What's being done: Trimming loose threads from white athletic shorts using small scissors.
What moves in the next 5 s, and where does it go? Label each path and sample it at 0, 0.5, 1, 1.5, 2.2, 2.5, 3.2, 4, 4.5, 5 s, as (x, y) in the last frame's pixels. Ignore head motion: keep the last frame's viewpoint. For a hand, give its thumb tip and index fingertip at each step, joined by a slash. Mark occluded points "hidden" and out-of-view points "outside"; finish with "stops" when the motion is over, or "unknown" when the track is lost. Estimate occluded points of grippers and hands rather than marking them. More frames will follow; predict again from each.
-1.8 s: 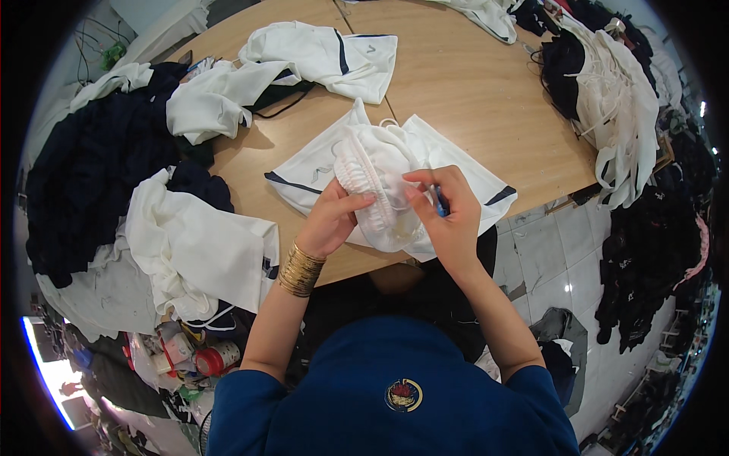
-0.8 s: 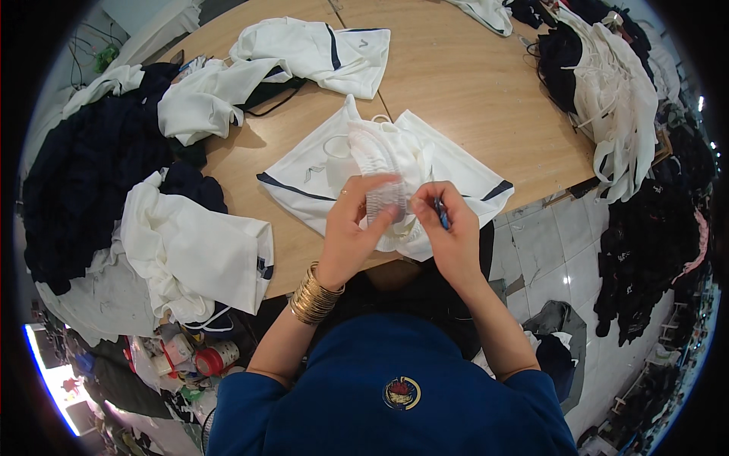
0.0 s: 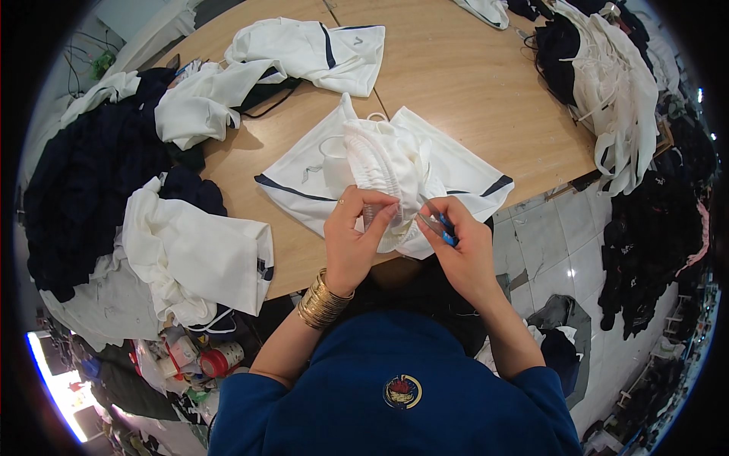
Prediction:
small blue-handled thread scissors: (439, 226) (422, 220) (421, 217) (433, 196) (458, 189) (472, 216) (463, 218) (463, 215) (478, 215) (504, 213)
white athletic shorts with navy trim: (383, 174) (388, 174) (386, 170) (380, 174) (382, 175) (386, 173) (394, 175) (400, 180) stops
left hand: (392, 210)/(389, 202) (382, 210)/(379, 204) (387, 214)/(384, 208) (407, 253)/(411, 248) (400, 196)/(398, 176) (417, 209)/(413, 185) (419, 205)/(418, 185) (428, 209)/(427, 185) (428, 208)/(427, 185) (422, 202)/(424, 183)
right hand: (419, 227)/(428, 208) (415, 230)/(431, 216) (413, 225)/(428, 212) (407, 199)/(415, 182) (427, 199)/(428, 189) (435, 206)/(441, 191) (450, 224)/(467, 208) (450, 220)/(469, 209) (455, 220)/(473, 205) (470, 207)/(489, 191)

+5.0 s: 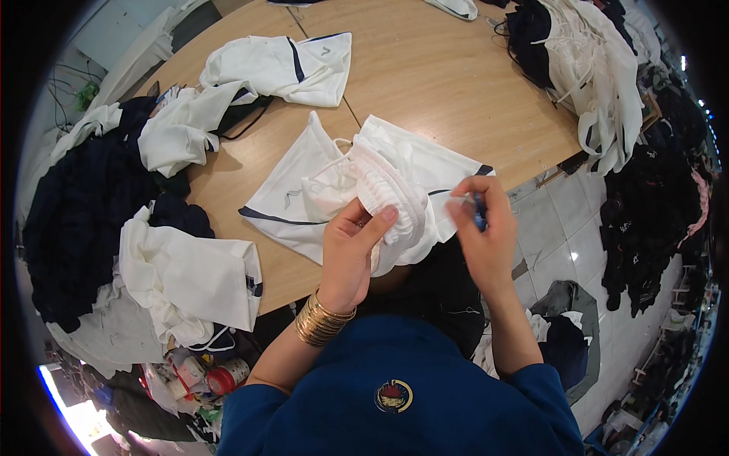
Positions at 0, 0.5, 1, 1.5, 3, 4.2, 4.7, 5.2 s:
small blue-handled thread scissors: (477, 210) (440, 220) (440, 220) (466, 214) (456, 197) (459, 214) (539, 111) (617, 51)
white athletic shorts with navy trim: (367, 189) (367, 189) (367, 189) (368, 188) (349, 184) (370, 213) (427, 229) (433, 66)
left hand: (390, 208)/(393, 188) (392, 205)/(392, 182) (395, 208)/(392, 185) (399, 209)/(397, 186) (296, 219)/(321, 200) (313, 171)/(334, 164) (425, 212)/(443, 200) (195, 14)/(209, 2)
right hand: (441, 208)/(460, 188) (423, 232)/(443, 216) (425, 224)/(444, 213) (428, 215)/(447, 199) (440, 187)/(434, 149) (434, 254)/(413, 198) (505, 133)/(489, 84) (602, 45)/(599, 29)

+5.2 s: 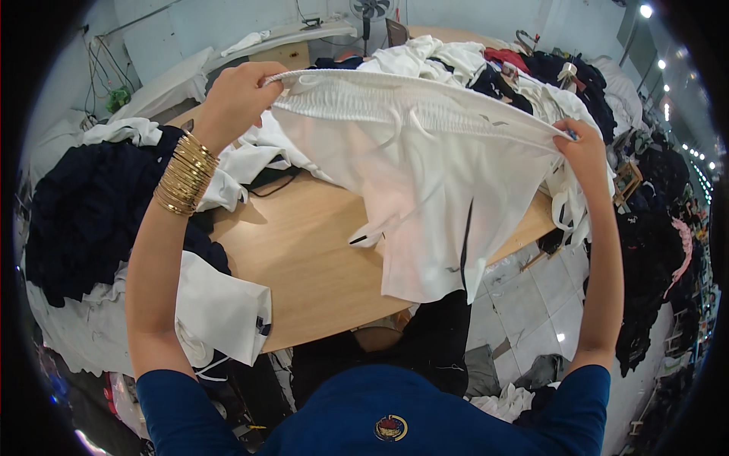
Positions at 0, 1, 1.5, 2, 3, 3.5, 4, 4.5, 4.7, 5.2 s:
small blue-handled thread scissors: (568, 135) (494, 238) (459, 276) (467, 295) hidden hidden (532, 277) (321, 165) (295, 155) hidden
white athletic shorts with navy trim: (433, 165) (387, 133) (367, 224) (376, 229) (594, 421) outside outside hidden hidden hidden
white athletic shorts with navy trim: (304, 142) (304, 142) (304, 142) (304, 142) (304, 142) (304, 142) (304, 142) (304, 142) (301, 143) (373, 100)
left hand: (279, 87)/(286, 79) outside (300, 298)/(298, 277) (303, 319)/(298, 289) (370, 264)/(377, 247) (371, 263)/(377, 246) (324, 223)/(323, 204) (340, 225)/(333, 205) (343, 223)/(335, 203) (340, 217)/(330, 199)
right hand: (557, 133)/(556, 120) (542, 10)/(547, 4) (460, 280)/(461, 260) (453, 300)/(467, 273) (635, 445)/(641, 439) (546, 409)/(558, 406) (522, 271)/(520, 267) (318, 170)/(323, 164) (297, 158)/(302, 154) (492, 45)/(479, 42)

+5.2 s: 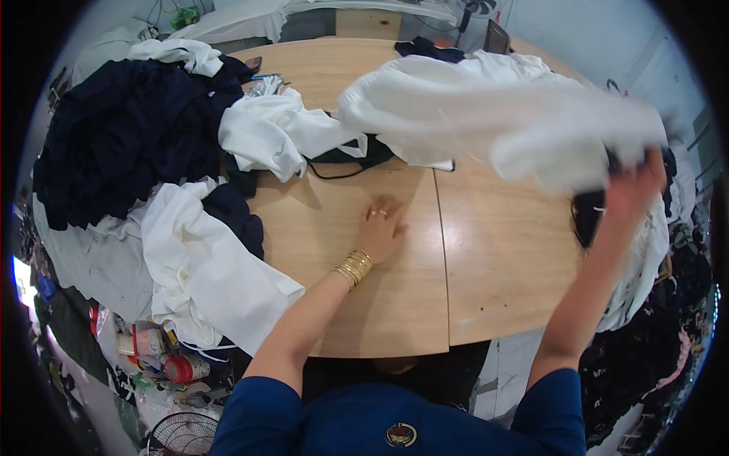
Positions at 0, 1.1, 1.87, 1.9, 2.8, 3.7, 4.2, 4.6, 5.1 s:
small blue-handled thread scissors: hidden (474, 236) hidden hidden (505, 343) (505, 301) (501, 296) (507, 311) (487, 324)
white athletic shorts with navy trim: (496, 120) (475, 260) (520, 151) (523, 142) (449, 249) (442, 249) (439, 249) (441, 255) (434, 250)
left hand: (407, 225)/(403, 201) (395, 226)/(397, 205) outside outside (360, 315)/(374, 298) (390, 258)/(385, 269) (387, 254)/(385, 263) (343, 267)/(343, 256) (347, 327)/(352, 309)
right hand: (645, 142)/(633, 128) (478, 246)/(484, 233) (669, 157)/(671, 149) (681, 170)/(682, 158) (493, 342)/(504, 322) (499, 300)/(502, 297) (493, 293)/(497, 294) (493, 309)/(501, 300) (485, 321)/(484, 307)

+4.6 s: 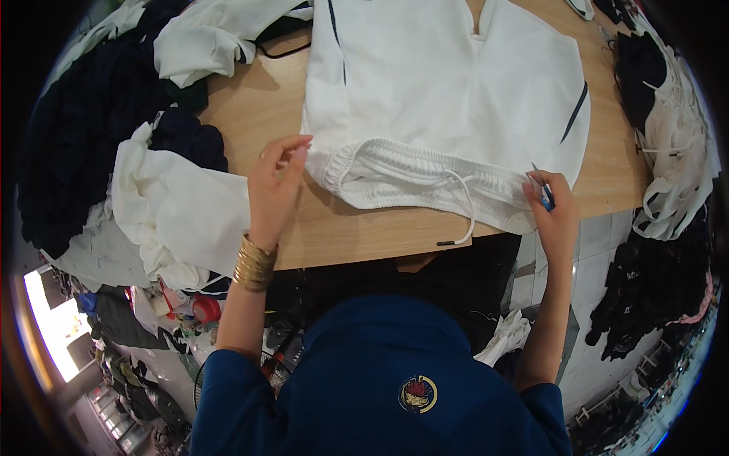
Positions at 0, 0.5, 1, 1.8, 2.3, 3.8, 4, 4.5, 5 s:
small blue-handled thread scissors: (543, 192) (518, 209) (510, 226) (519, 233) (566, 254) (492, 253) (460, 221) (446, 226) (476, 190)
white athletic shorts with navy trim: (444, 114) (431, 109) (434, 116) (446, 107) (461, 119) (463, 113) (467, 113) (450, 117) (447, 113)
left hand: (306, 154)/(306, 140) (338, 225)/(338, 202) (344, 232)/(354, 196) (393, 184)/(395, 147) (350, 182)/(361, 154) (404, 114)/(406, 101) (442, 119)/(450, 98) (411, 256)/(421, 247) (406, 199)/(416, 215)
right hand: (525, 187)/(534, 176) (515, 204)/(512, 186) (515, 228)/(510, 206) (520, 234)/(521, 210) (551, 250)/(563, 225) (491, 244)/(488, 222) (474, 228)/(464, 200) (452, 220)/(449, 203) (472, 195)/(478, 182)

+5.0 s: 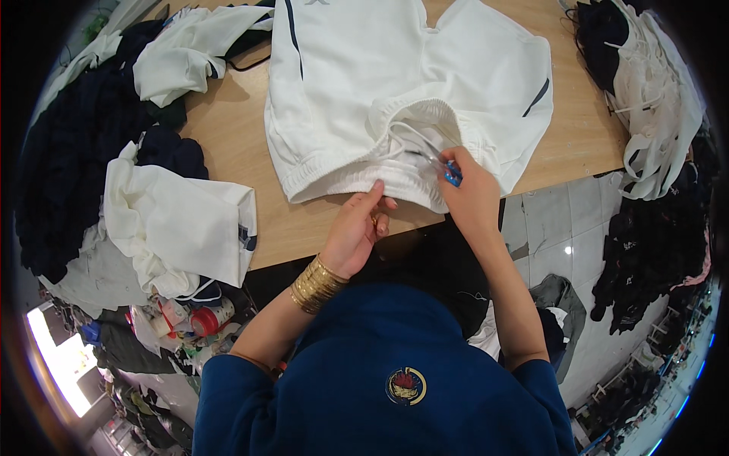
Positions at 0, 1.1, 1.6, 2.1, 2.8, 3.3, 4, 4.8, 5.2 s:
small blue-handled thread scissors: (445, 168) (491, 212) (596, 173) (646, 170) hidden hidden (545, 54) (429, 211) (511, 205)
white athletic shorts with navy trim: (407, 97) (425, 108) (438, 198) (437, 215) (562, 42) outside (402, 119) (376, 95) (372, 113)
left hand: (377, 183)/(388, 197) (394, 184)/(386, 141) (323, 155)/(323, 156) (235, 132)/(260, 126) unknown
right hand: (442, 173)/(447, 159) (468, 210)/(469, 188) (559, 185)/(564, 192) (604, 199)/(618, 190) unknown

